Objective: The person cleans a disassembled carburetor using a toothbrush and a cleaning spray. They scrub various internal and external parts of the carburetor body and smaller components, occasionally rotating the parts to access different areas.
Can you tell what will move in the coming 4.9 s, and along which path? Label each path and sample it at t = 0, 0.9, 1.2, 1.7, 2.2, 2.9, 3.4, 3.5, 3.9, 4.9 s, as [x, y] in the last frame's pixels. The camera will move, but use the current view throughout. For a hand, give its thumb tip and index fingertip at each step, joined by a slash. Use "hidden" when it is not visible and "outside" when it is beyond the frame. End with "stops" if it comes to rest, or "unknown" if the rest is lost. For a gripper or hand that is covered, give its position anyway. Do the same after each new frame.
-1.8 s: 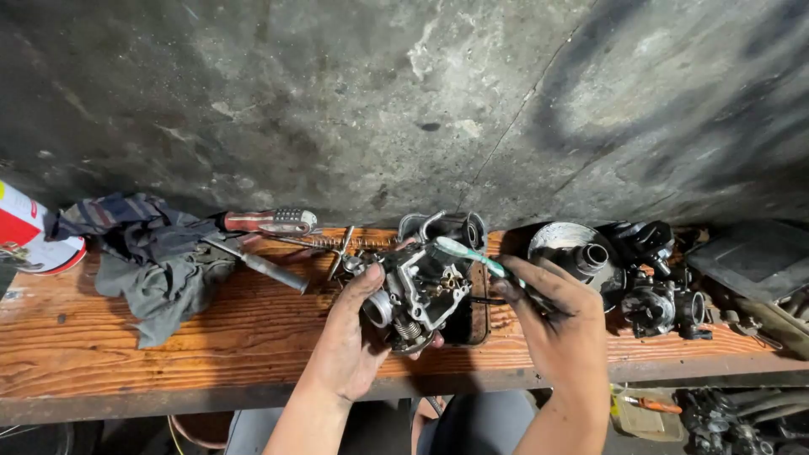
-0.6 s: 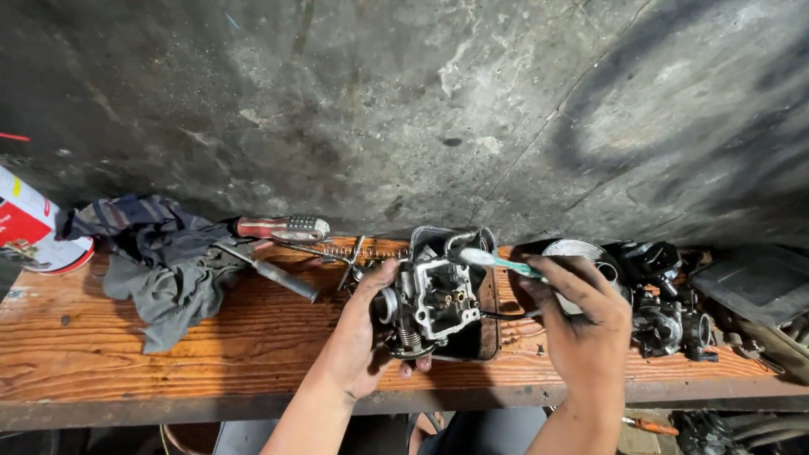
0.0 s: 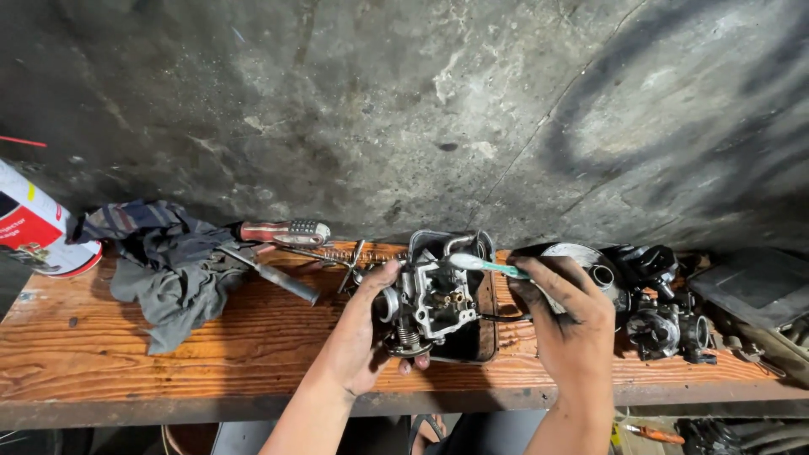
silver carburetor body: [425, 303] [422, 302] [421, 300] [410, 302] [416, 306] [424, 309] [414, 310] [411, 309] [415, 300] [414, 287]
green and white toothbrush: [516, 273] [517, 275] [512, 278] [500, 319] [491, 329] [530, 281] [540, 288] [517, 325] [481, 345] [507, 340]
left hand: [387, 265]/[426, 276] [380, 263]/[421, 278] [384, 261]/[434, 287] [372, 265]/[428, 253] [379, 270]/[430, 269] [389, 268]/[441, 291] [382, 271]/[436, 260] [379, 271]/[432, 254] [385, 275]/[416, 249] [406, 286]/[408, 239]
right hand: [516, 285]/[517, 258] [518, 289]/[521, 259] [516, 292]/[518, 264] [517, 340]/[509, 314] [497, 340]/[480, 314] [540, 300]/[537, 278] [553, 319]/[562, 299] [525, 340]/[522, 320] [487, 352]/[482, 338] [521, 361]/[516, 337]

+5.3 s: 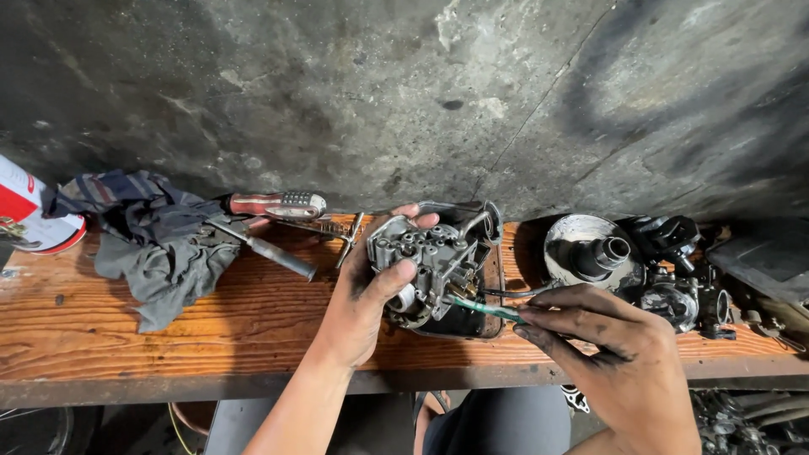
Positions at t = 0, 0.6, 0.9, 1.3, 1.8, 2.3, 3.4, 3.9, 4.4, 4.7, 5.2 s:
silver carburetor body: [420, 265] [411, 258] [411, 248] [407, 246] [413, 246] [403, 239] [423, 247] [431, 255] [419, 248] [417, 246] [409, 241]
green and white toothbrush: [512, 316] [562, 326] [501, 316] [538, 304] [517, 307] [568, 298] [542, 303] [526, 295] [563, 303] [520, 297] [521, 291]
left hand: [408, 263]/[415, 212] [394, 249]/[402, 202] [392, 250]/[389, 191] [397, 257]/[390, 190] [422, 282]/[393, 196] [402, 261]/[370, 190] [414, 263]/[399, 205] [416, 273]/[411, 210] [454, 295]/[390, 210] [459, 290]/[386, 221] [446, 281]/[373, 218]
right hand: [528, 334]/[523, 314] [568, 347]/[571, 318] [509, 325]/[509, 310] [546, 320]/[543, 295] [530, 326]/[527, 302] [569, 312]/[576, 300] [548, 320]/[545, 297] [535, 309]/[527, 282] [579, 333]/[571, 304] [527, 315]/[523, 294] [527, 313]/[527, 288]

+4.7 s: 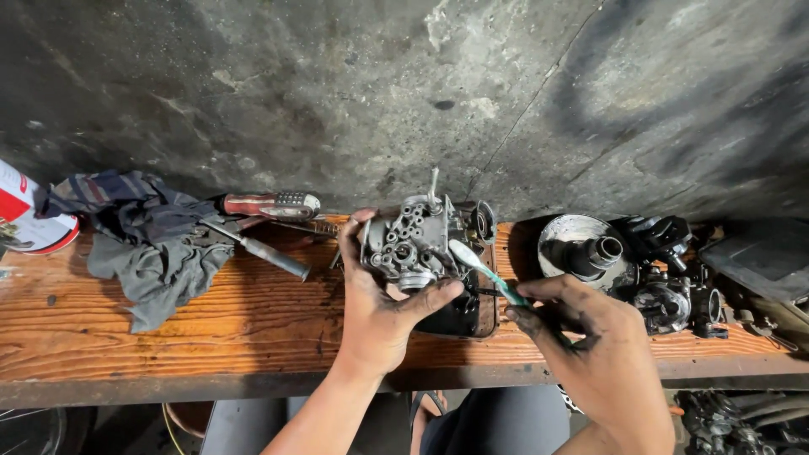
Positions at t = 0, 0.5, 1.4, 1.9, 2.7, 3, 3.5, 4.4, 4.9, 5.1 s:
silver carburetor body: [410, 245] [401, 240] [411, 252] [406, 254] [404, 255] [396, 253] [421, 260] [442, 260] [435, 260] [431, 258]
green and white toothbrush: [513, 296] [514, 290] [478, 312] [546, 293] [501, 281] [513, 260] [526, 261] [482, 311] [480, 318] [511, 303]
left hand: [451, 288]/[379, 221] [439, 279]/[366, 217] [363, 230]/[397, 229] [355, 224]/[411, 233] [353, 229]/[406, 230] [344, 231]/[395, 225] [381, 258]/[394, 229] [464, 296]/[410, 228] [467, 297]/[414, 227] [462, 291]/[408, 238]
right hand: [520, 313]/[516, 293] [519, 311]/[519, 286] [490, 321]/[482, 303] [555, 314]/[549, 291] [518, 312]/[512, 282] [515, 296]/[518, 257] [529, 293]/[532, 255] [488, 317]/[479, 305] [483, 324]/[474, 309] [513, 311]/[507, 289]

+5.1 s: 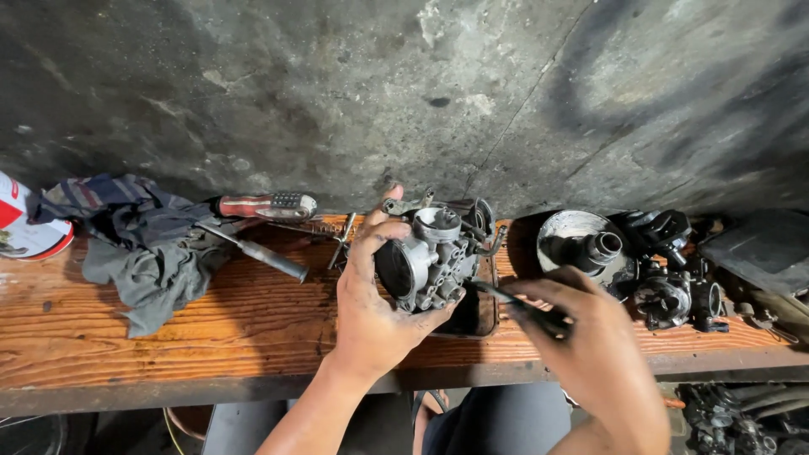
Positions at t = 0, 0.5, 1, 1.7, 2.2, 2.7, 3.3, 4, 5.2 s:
green and white toothbrush: [512, 301] [558, 305] [535, 293] [479, 319] [476, 317] [558, 325] [504, 298] [516, 314] [503, 327]
left hand: [462, 290]/[406, 238] [454, 287]/[383, 239] [451, 286]/[378, 239] [444, 294]/[403, 265] [446, 298]/[406, 274] [443, 294]/[388, 242] [437, 294]/[405, 241] [454, 294]/[397, 238] [458, 299]/[399, 220]
right hand: [514, 309]/[507, 287] [565, 336]/[560, 309] [534, 306]/[527, 281] [484, 328]/[476, 310] [488, 324]/[474, 308] [566, 344]/[560, 323] [518, 321]/[519, 302] [525, 326]/[520, 307] [560, 277]/[551, 250]

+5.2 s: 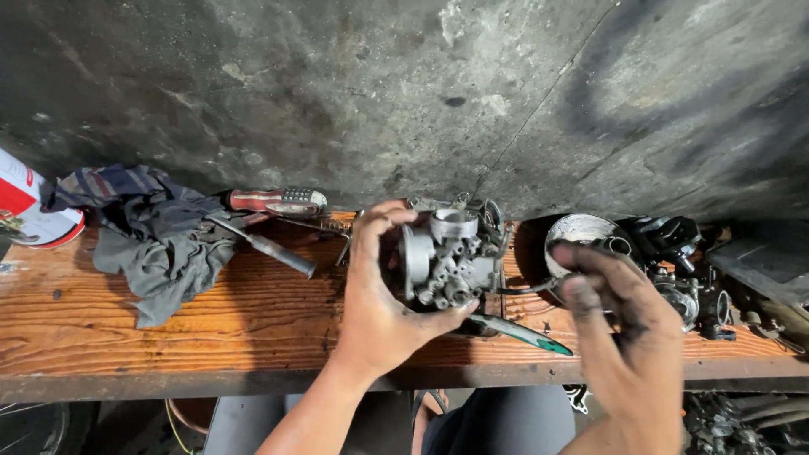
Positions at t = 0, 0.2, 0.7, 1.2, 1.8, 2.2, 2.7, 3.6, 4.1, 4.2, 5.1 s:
silver carburetor body: [451, 257] [439, 247] [422, 237] [424, 252] [434, 263] [448, 279] [451, 283] [443, 268] [439, 263] [434, 260] [429, 251]
green and white toothbrush: [512, 329] [502, 326] [489, 310] [487, 329] [549, 291] [539, 273] [546, 272] [565, 272] [567, 277] [553, 285] [504, 327]
left hand: [469, 300]/[412, 219] [454, 290]/[405, 197] [423, 266]/[406, 207] [446, 304]/[414, 213] [455, 308]/[422, 206] [466, 329]/[444, 224] [466, 334]/[446, 230] [462, 320]/[410, 219] [463, 309]/[412, 215] [460, 309]/[412, 213] [450, 291]/[418, 216]
right hand: [571, 281]/[562, 253] [500, 327]/[507, 307] [506, 315]/[486, 302] [492, 336]/[488, 324] [563, 319]/[559, 292] [555, 305]/[544, 277] [553, 304]/[554, 279] [569, 304]/[573, 282] [569, 304]/[572, 281] [559, 311]/[559, 291] [486, 325]/[494, 301]

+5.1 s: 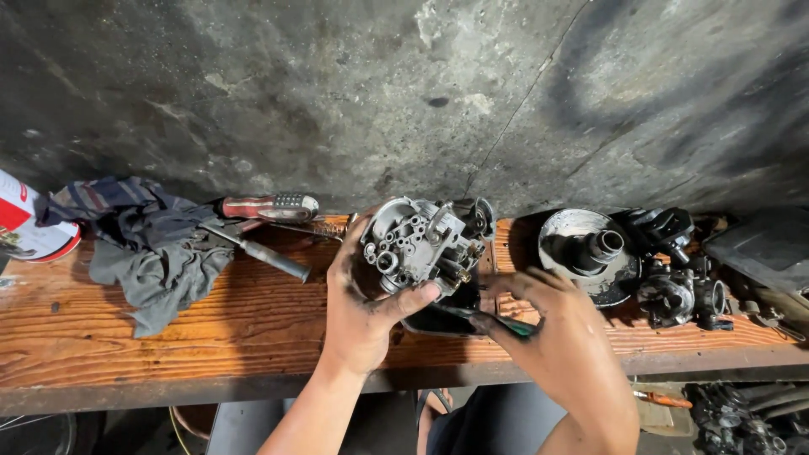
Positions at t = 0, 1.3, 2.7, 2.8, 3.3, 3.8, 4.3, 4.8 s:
silver carburetor body: [415, 248] [437, 241] [432, 262] [427, 258] [416, 244] [414, 237] [436, 249] [431, 245]
green and white toothbrush: [490, 320] [443, 338] [443, 338] [443, 338] [469, 310] [550, 322] [515, 304] [570, 325]
left hand: [435, 286]/[404, 214] [435, 297]/[392, 205] [403, 306]/[395, 223] [401, 300]/[386, 219] [399, 278]/[375, 211] [392, 276]/[383, 211] [410, 279]/[411, 223] [409, 279]/[397, 221]
right hand: [478, 320]/[485, 296] [450, 290]/[520, 215] [476, 299]/[508, 235] [503, 314]/[502, 283] [495, 311]/[481, 291] [582, 332]/[594, 308] [513, 302]/[519, 288] [585, 326]/[599, 320]

